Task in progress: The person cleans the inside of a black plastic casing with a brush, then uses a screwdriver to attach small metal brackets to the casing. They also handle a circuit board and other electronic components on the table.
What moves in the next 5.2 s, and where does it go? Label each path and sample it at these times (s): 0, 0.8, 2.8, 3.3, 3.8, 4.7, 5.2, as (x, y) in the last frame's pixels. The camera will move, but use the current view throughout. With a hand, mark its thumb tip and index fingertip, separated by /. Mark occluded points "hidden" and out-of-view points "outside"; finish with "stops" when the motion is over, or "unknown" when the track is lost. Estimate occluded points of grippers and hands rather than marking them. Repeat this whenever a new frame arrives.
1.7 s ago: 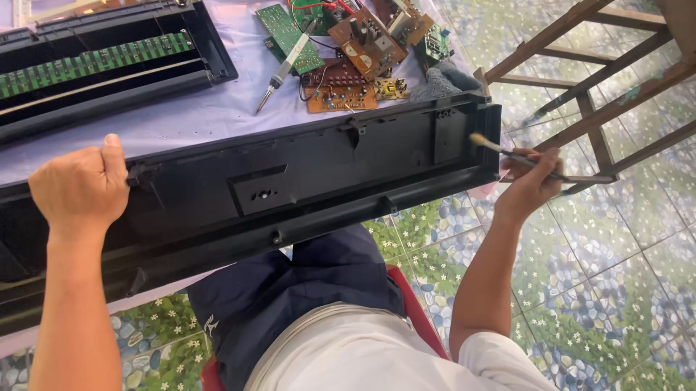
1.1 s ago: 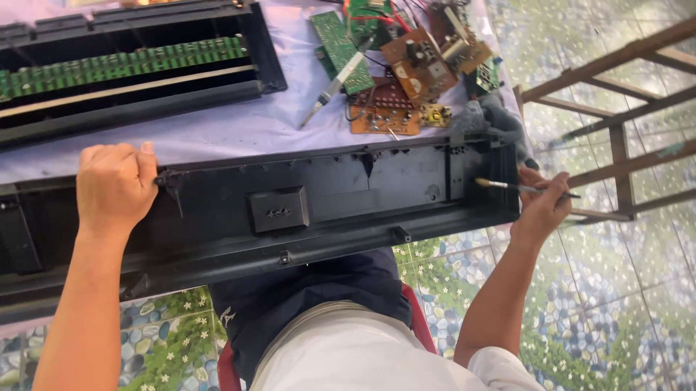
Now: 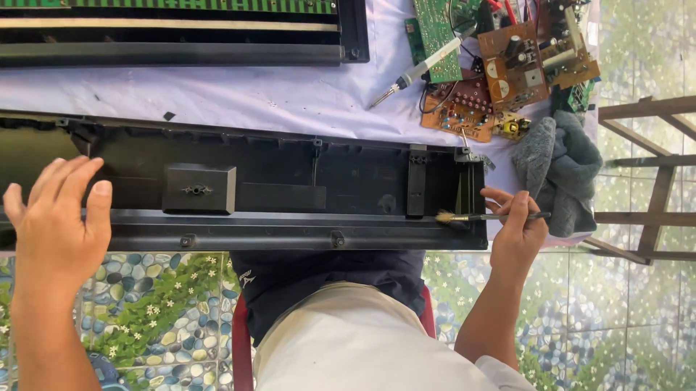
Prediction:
long black plastic casing: (200, 190) (200, 187) (148, 199) (146, 200) (144, 201) (131, 209) (127, 209)
small paintbrush: (487, 217) (424, 162) (504, 125) (504, 125) (504, 125) (495, 132) (493, 131)
thin clear-handled screwdriver: hidden hidden (483, 159) (483, 159) (485, 169) (450, 189) (450, 189)
left hand: (103, 188)/(99, 166) (57, 216)/(111, 210) outside unknown
right hand: (524, 195)/(501, 217) (427, 161)/(425, 165) (376, 162)/(380, 150) (401, 146)/(405, 136) (482, 182)/(488, 183) (491, 166)/(498, 158) (495, 162)/(496, 163)

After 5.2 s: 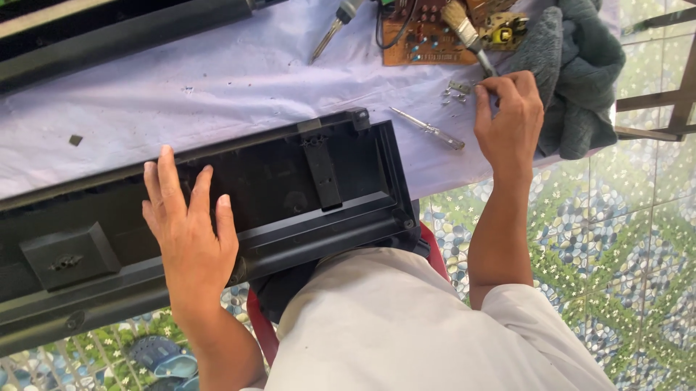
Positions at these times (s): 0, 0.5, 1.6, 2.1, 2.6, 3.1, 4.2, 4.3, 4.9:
long black plastic casing: (70, 258) (68, 258) (59, 267) (69, 262) (57, 235) (27, 169) (216, 151) (209, 153) (183, 161)
small metal bracket: (461, 86) (455, 88) (275, 115) (240, 141) (229, 146) hidden (295, 222) (291, 224) (319, 220)
left hand: (222, 198)/(212, 170) (217, 198)/(210, 171) outside (53, 331)/(80, 320) unknown
right hand: (481, 86)/(483, 86) (470, 93)/(466, 87) (281, 117)/(279, 113) (238, 148)/(238, 136) (230, 168)/(224, 155) (318, 152)/(309, 144) (301, 230)/(296, 233) (295, 232)/(287, 234) (306, 231)/(295, 229)

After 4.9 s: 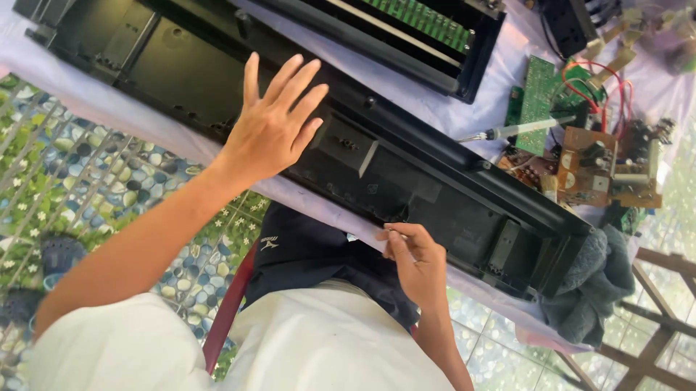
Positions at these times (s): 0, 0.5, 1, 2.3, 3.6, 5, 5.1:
small metal bracket: (400, 236) (343, 171) (202, 97) (339, 134) (355, 131) (340, 133) (340, 132)
left hand: (321, 118)/(327, 87) (299, 165)/(297, 153) (204, 152)/(217, 146) (300, 133)/(306, 129) (301, 132)/(307, 128) (303, 131)/(312, 127) (303, 131)/(312, 126)
right hand: (391, 234)/(384, 228) (351, 176)/(345, 163) (206, 106)/(200, 100) (341, 139)/(338, 133) (360, 138)/(358, 130) (343, 138)/(343, 133) (345, 139)/(343, 133)

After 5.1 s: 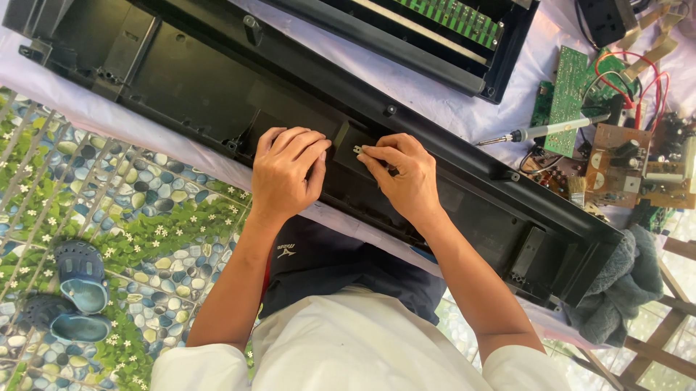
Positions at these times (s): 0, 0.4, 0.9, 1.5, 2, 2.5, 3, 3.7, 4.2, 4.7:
small metal bracket: (360, 149) (364, 149) (363, 148) (363, 145) (361, 149) (365, 151) (363, 153) (370, 156) (369, 155) (379, 158)
left hand: (322, 151)/(331, 144) (333, 160)/(352, 143) (347, 170)/(357, 147) (343, 167)/(350, 151) (341, 166)/(349, 151) (342, 167)/(350, 149) (342, 167)/(350, 148) (343, 169)/(364, 149) (342, 170)/(363, 150) (351, 173)/(376, 154)
right hand: (366, 155)/(363, 150) (374, 159)/(372, 151) (369, 156)/(370, 148) (369, 151)/(366, 144) (369, 153)/(365, 148) (367, 156)/(367, 147) (367, 158)/(366, 149) (373, 160)/(375, 142) (374, 162)/(377, 141) (389, 175)/(398, 144)

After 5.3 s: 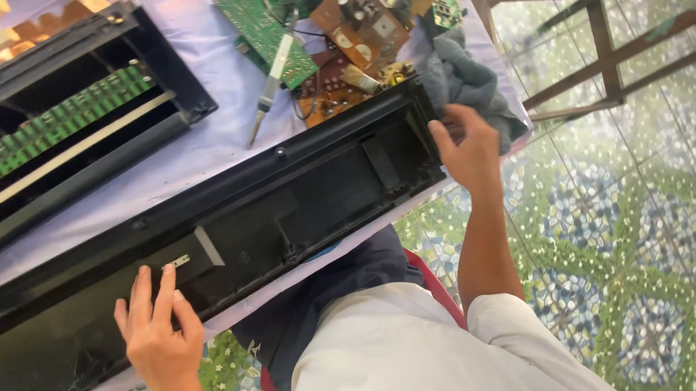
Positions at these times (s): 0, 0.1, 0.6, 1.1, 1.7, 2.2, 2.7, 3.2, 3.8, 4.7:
long black plastic casing: (176, 266) (177, 261) (103, 317) (105, 315) (105, 315) (81, 330) (74, 335) (85, 327) (94, 327) (94, 327)
thin clear-handled screwdriver: hidden hidden hidden (384, 164) (391, 151) stops
small metal bracket: (177, 262) (178, 258) (97, 321) (102, 316) (106, 314) (77, 331) (71, 337) (84, 327) (89, 325) (63, 356)
tiny screw: hidden hidden hidden hidden hidden hidden hidden hidden (375, 131) (75, 320)
left hand: (171, 291)/(170, 269) (173, 289)/(169, 268) (92, 343)/(93, 346) (93, 339)/(85, 317) (97, 338)/(88, 315) (71, 353)/(61, 332) (66, 357)/(54, 337) (80, 348)/(69, 331) (77, 354)/(74, 331) outside/(50, 383)
right hand: (434, 122)/(446, 107) (431, 128)/(437, 117) (385, 174)/(389, 170) (383, 172)/(381, 156) (391, 162)/(399, 144) (359, 171)/(353, 164) (358, 167)/(346, 160) (364, 174)/(360, 154) (379, 135)/(377, 128) (86, 313)/(75, 319)

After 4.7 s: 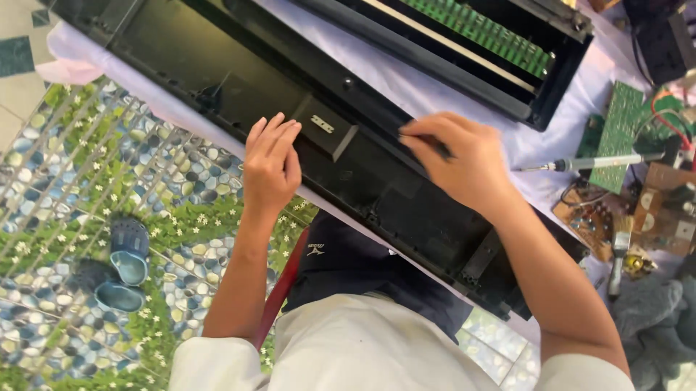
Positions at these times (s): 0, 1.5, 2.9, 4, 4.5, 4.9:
tiny screw: (400, 133) (306, 121) hidden hidden hidden hidden
left hand: (286, 142)/(299, 126) (301, 157)/(306, 132) (310, 160)/(315, 135) (310, 161)/(315, 138) stops
right hand: (407, 137)/(405, 132) (310, 122)/(305, 116) (306, 124)/(311, 120) (301, 124)/(308, 123) (298, 123)/(306, 120) (301, 122)/(315, 121)

